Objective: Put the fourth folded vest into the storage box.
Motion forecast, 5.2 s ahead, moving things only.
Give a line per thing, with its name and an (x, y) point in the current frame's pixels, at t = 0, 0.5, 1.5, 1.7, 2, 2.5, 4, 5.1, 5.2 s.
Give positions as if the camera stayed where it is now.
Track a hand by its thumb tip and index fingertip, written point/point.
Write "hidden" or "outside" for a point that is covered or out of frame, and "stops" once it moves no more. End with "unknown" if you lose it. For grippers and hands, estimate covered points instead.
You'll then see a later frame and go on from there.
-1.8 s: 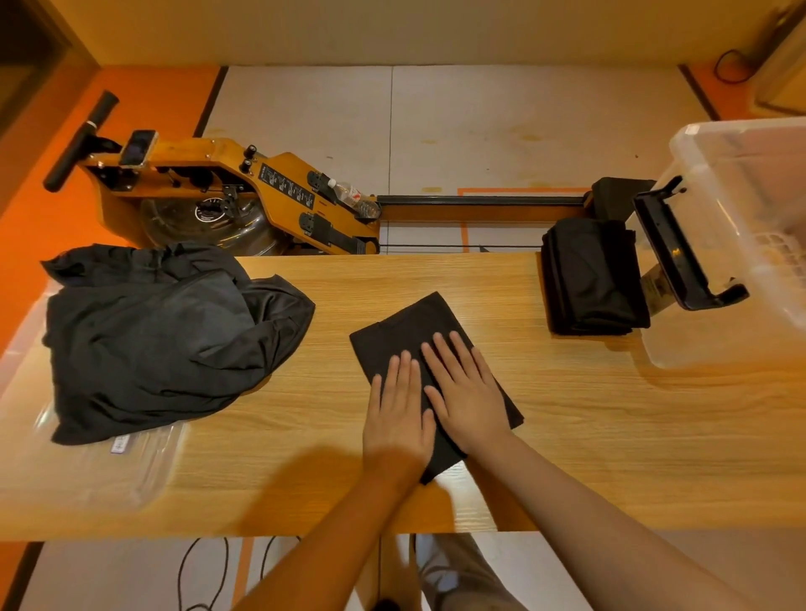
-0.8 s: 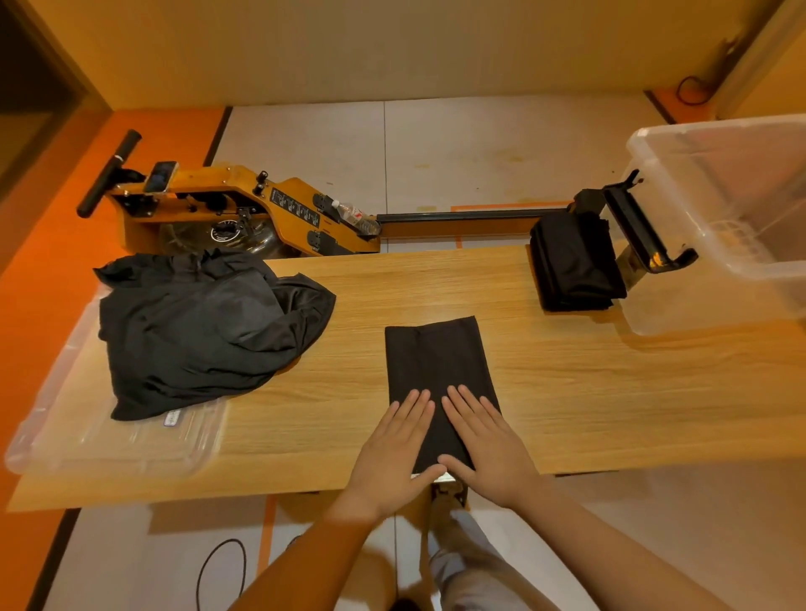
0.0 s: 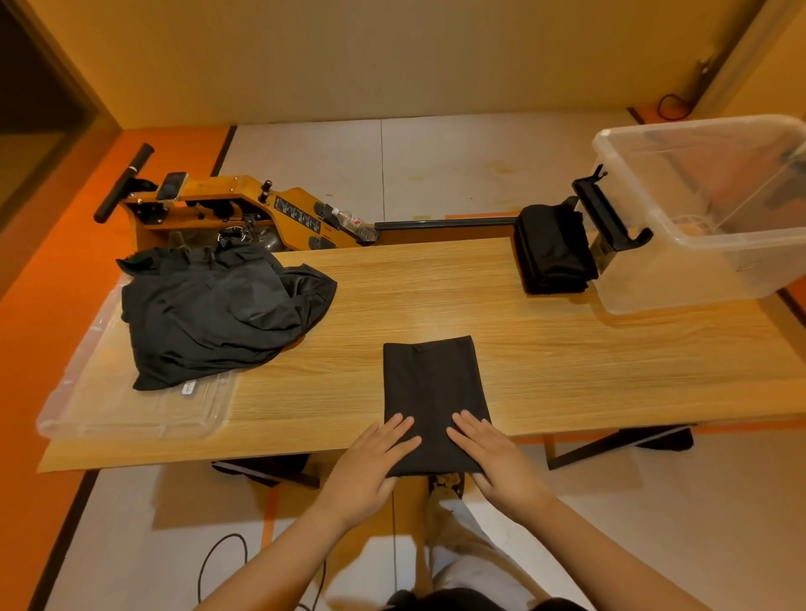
black vest: (436, 406) (434, 385) (427, 379) (427, 376) (426, 376) (424, 372) (432, 419) (440, 339) (441, 331)
left hand: (397, 468)/(424, 429) (397, 385)/(397, 374) (389, 364)/(391, 376) (387, 351)/(385, 365) (383, 353)/(368, 355) (414, 376)/(402, 346) (394, 452)/(405, 416) (423, 314)/(421, 320) (421, 308)/(418, 310)
right hand: (472, 468)/(446, 423) (467, 383)/(467, 391) (455, 351)/(464, 356) (452, 338)/(465, 345) (448, 336)/(465, 339) (424, 370)/(418, 348) (481, 447)/(453, 413) (468, 336)/(478, 317) (471, 330)/(478, 314)

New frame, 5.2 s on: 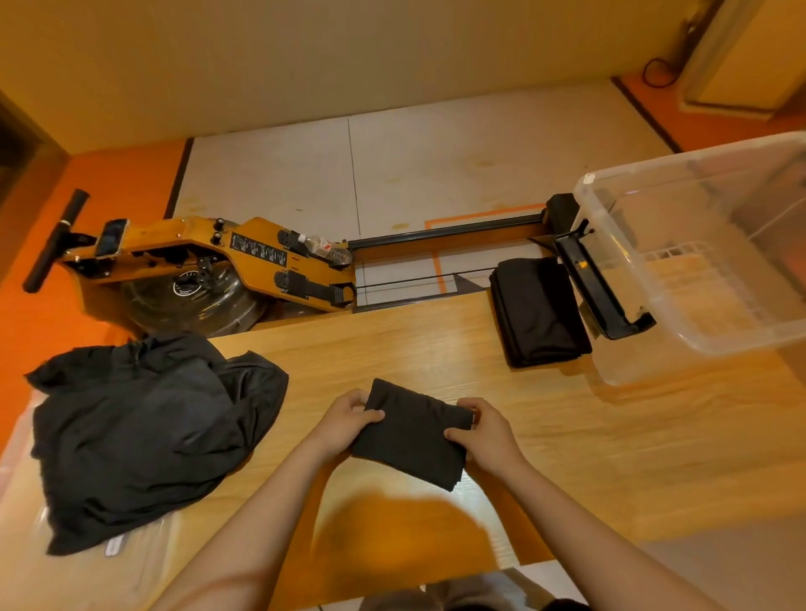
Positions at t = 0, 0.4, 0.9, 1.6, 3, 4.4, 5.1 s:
black vest: (411, 433) (433, 352) (428, 386) (455, 332) (477, 324) (476, 336) (476, 336)
black vest: (151, 443) (151, 443) (151, 443) (151, 443) (151, 443) (132, 438) (81, 272)
left hand: (385, 408)/(383, 406) (380, 357)/(397, 345) (436, 415)/(435, 376) (450, 346)/(434, 321) (482, 327)/(483, 297) (96, 439)/(101, 444) outside
right hand: (446, 429)/(454, 403) (468, 410)/(464, 385) (440, 418)/(445, 389) (458, 405)/(464, 361) (475, 389)/(482, 357) (180, 383)/(176, 386) (30, 52)/(54, 92)

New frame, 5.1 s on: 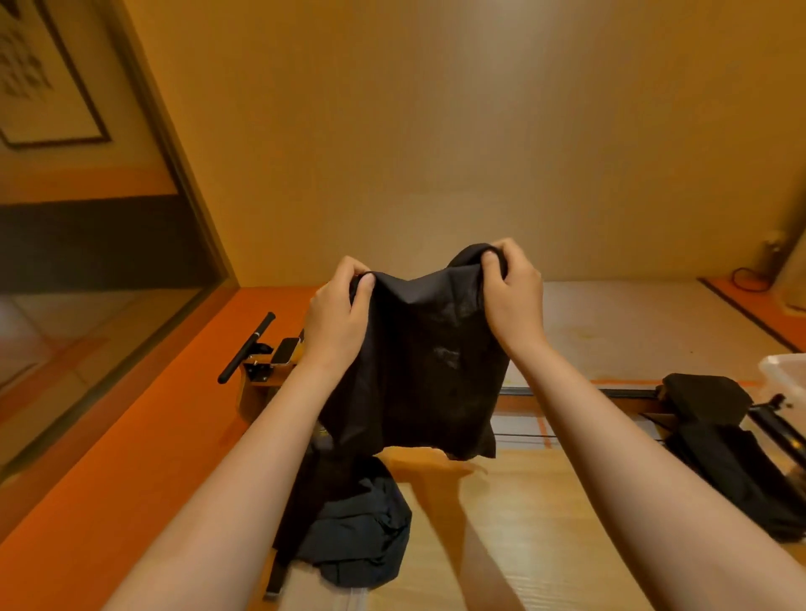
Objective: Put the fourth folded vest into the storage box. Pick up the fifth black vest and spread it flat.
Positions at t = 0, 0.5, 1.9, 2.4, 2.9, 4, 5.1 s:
black vest: (422, 365) (533, 388) (575, 574) (584, 552) (564, 442) (542, 310) (546, 337)
left hand: (369, 274)/(369, 283) (467, 301)/(471, 311) (531, 485)/(522, 497) (487, 516)/(472, 517) (446, 345)/(448, 360) (412, 149)/(420, 170) (382, 249)/(388, 248)
right hand: (489, 249)/(481, 266) (593, 257)/(592, 273) (581, 464)/(593, 459) (647, 412)/(634, 413) (655, 293)/(651, 303) (705, 123)/(696, 146) (693, 172)/(688, 169)

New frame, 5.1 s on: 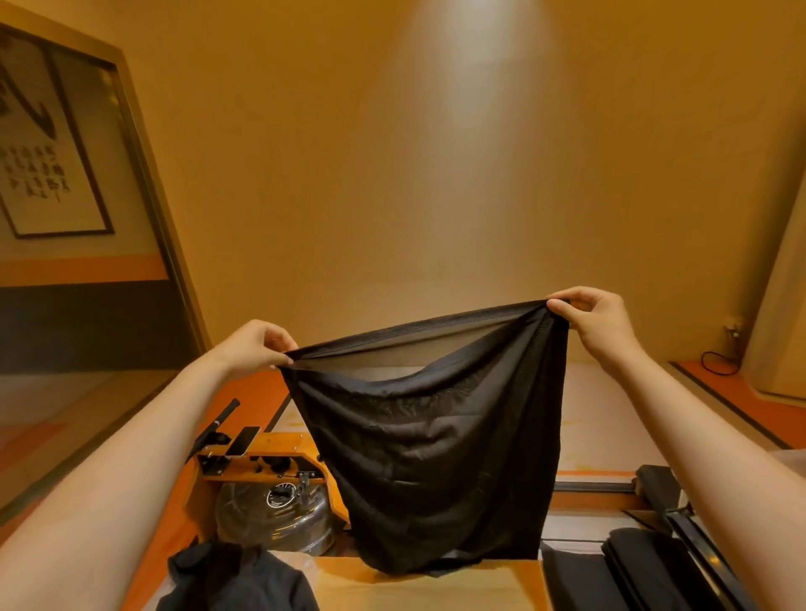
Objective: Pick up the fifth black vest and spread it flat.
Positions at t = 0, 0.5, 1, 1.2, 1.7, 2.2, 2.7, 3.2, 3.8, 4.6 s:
black vest: (435, 447) (436, 438) (441, 437) (446, 438) (443, 436) (431, 428) (407, 446) (388, 476) (453, 531) (427, 444)
left hand: (291, 361)/(297, 361) (308, 345)/(305, 338) (306, 349)/(308, 342) (299, 348)/(306, 341) (303, 343)/(301, 337) (284, 306)/(293, 309) (267, 323)/(276, 322) (250, 377)/(259, 372) (235, 421)/(243, 403) (286, 335)/(291, 326)
right hand: (549, 301)/(546, 298) (563, 304)/(559, 302) (578, 303)/(573, 301) (582, 303)/(577, 300) (580, 301)/(579, 299) (551, 285)/(567, 300) (533, 313)/(537, 304) (545, 400)/(539, 403) (670, 421)/(657, 408) (567, 333)/(566, 329)

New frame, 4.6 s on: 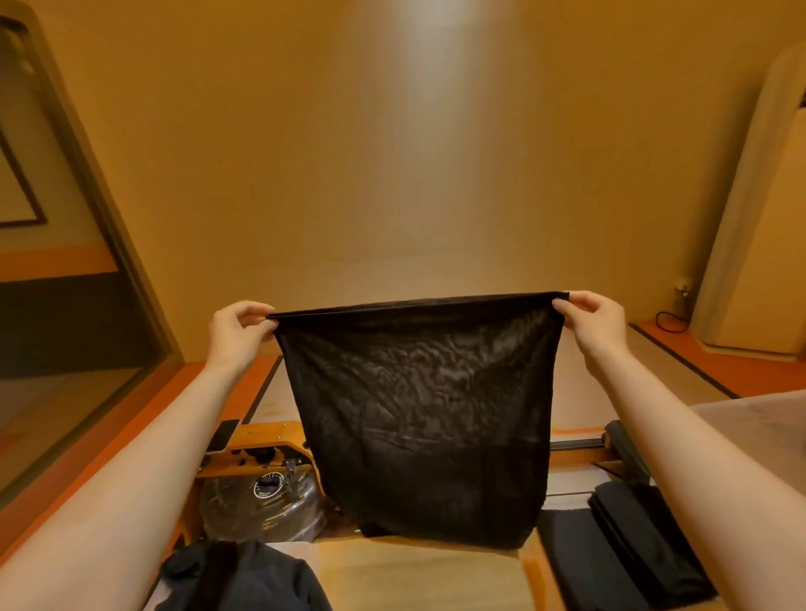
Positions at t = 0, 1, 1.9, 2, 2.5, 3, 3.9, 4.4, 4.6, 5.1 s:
black vest: (426, 422) outside outside outside outside outside outside outside outside outside
left hand: (269, 323)/(274, 313) outside outside outside outside outside outside outside outside outside
right hand: (556, 302)/(554, 298) (726, 566)/(696, 550) outside outside outside outside outside outside outside outside

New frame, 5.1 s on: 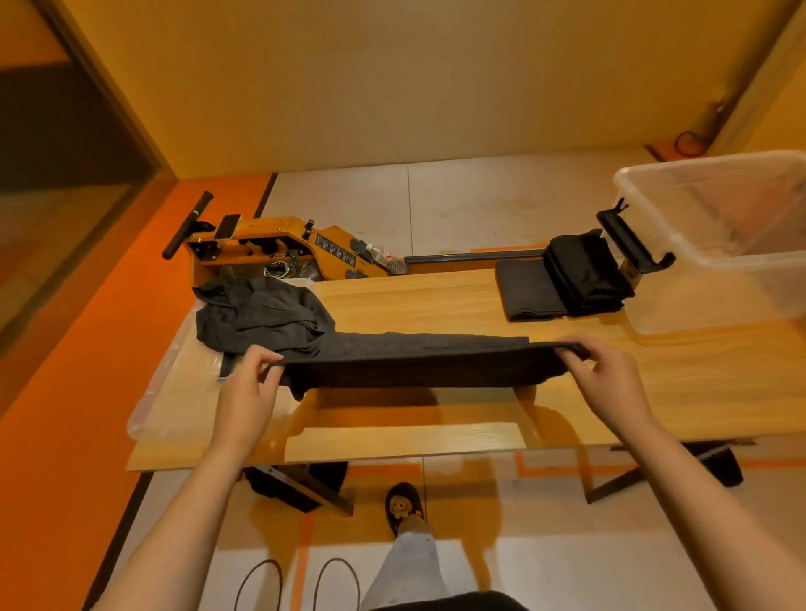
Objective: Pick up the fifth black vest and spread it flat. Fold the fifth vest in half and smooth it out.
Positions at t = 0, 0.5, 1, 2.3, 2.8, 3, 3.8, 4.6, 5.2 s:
black vest: (426, 362) (362, 310) (279, 310) (433, 349) (431, 355) (433, 367) (437, 378) (431, 360) (431, 357)
left hand: (278, 364)/(281, 360) (147, 233)/(163, 226) (91, 148)/(97, 146) (411, 382)/(391, 354) (353, 474)/(393, 407) (343, 492)/(386, 431) (349, 421)/(350, 434) (363, 317)/(358, 311) (436, 375)/(417, 357)
right hand: (561, 350)/(551, 342) (516, 234)/(525, 245) (420, 259)/(421, 275) (476, 412)/(487, 384) (527, 457)/(485, 395) (532, 487)/(492, 424) (530, 413)/(520, 411) (506, 331)/(518, 322) (483, 392)/(486, 372)

